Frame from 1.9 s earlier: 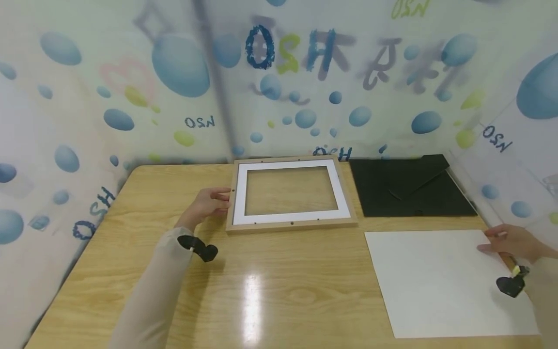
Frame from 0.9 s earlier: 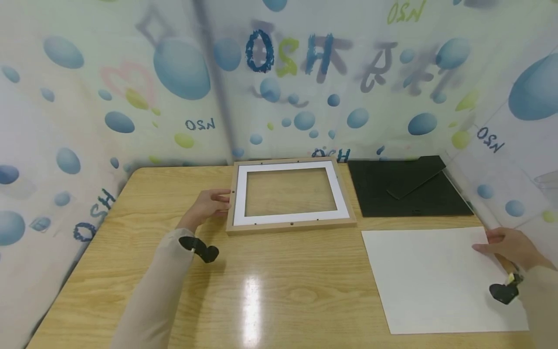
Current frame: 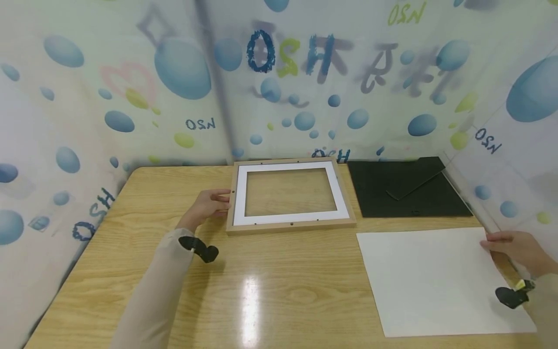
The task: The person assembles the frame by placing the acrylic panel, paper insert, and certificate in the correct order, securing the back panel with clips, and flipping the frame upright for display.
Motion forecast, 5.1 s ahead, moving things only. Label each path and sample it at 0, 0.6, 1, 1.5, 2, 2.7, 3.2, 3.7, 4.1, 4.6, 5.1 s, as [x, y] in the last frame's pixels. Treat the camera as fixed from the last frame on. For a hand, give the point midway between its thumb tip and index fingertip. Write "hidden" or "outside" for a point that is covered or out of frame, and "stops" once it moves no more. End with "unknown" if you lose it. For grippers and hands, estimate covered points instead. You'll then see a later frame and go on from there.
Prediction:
white paper sheet: [440, 278] [427, 271] [427, 269] [434, 267] [435, 256] [420, 236] [396, 219] [373, 206] [362, 197] [336, 183] [310, 184]
right hand: [480, 238] [472, 232] [474, 227] [486, 223] [489, 215] [477, 188] [446, 175] [426, 171] [413, 165] [387, 156] [353, 154]

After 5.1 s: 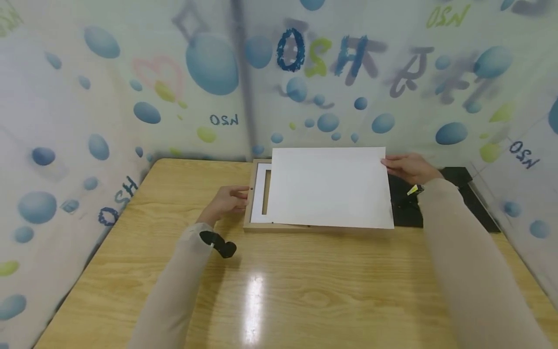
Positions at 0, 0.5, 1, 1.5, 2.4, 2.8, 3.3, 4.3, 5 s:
white paper sheet: [330, 186] [321, 185] [314, 182] [309, 189] [305, 192] stops
right hand: [378, 159] [366, 156] [361, 152] [352, 161] [349, 165] [348, 169] [346, 170] [348, 171] [371, 170]

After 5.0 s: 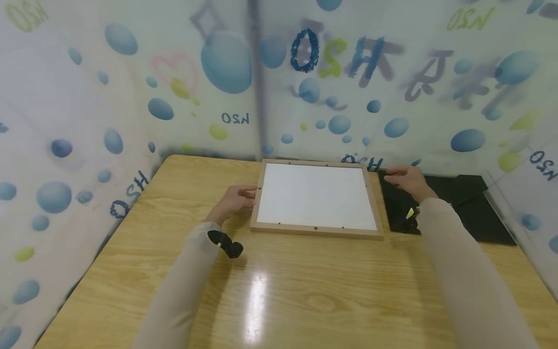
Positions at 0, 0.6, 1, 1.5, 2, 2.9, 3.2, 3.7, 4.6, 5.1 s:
right hand: [382, 174] [401, 173] [413, 176] [424, 180] [439, 183] [460, 190] [467, 193] [475, 196] stops

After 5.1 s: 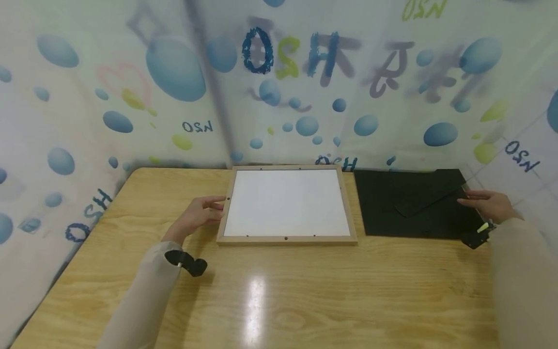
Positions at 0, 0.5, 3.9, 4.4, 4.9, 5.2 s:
black back panel with stand: [415, 204] [415, 204] hidden hidden [428, 211] [437, 204]

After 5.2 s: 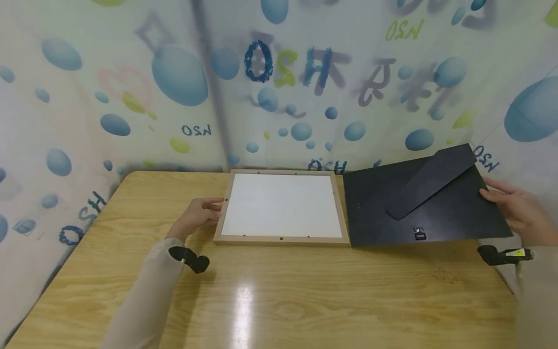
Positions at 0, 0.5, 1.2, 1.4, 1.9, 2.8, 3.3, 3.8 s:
black back panel with stand: [419, 199] [405, 190] [360, 187] [343, 188] [312, 195] [287, 199] stops
right hand: [476, 182] [466, 173] [412, 181] [393, 183] [355, 186] [333, 193] stops

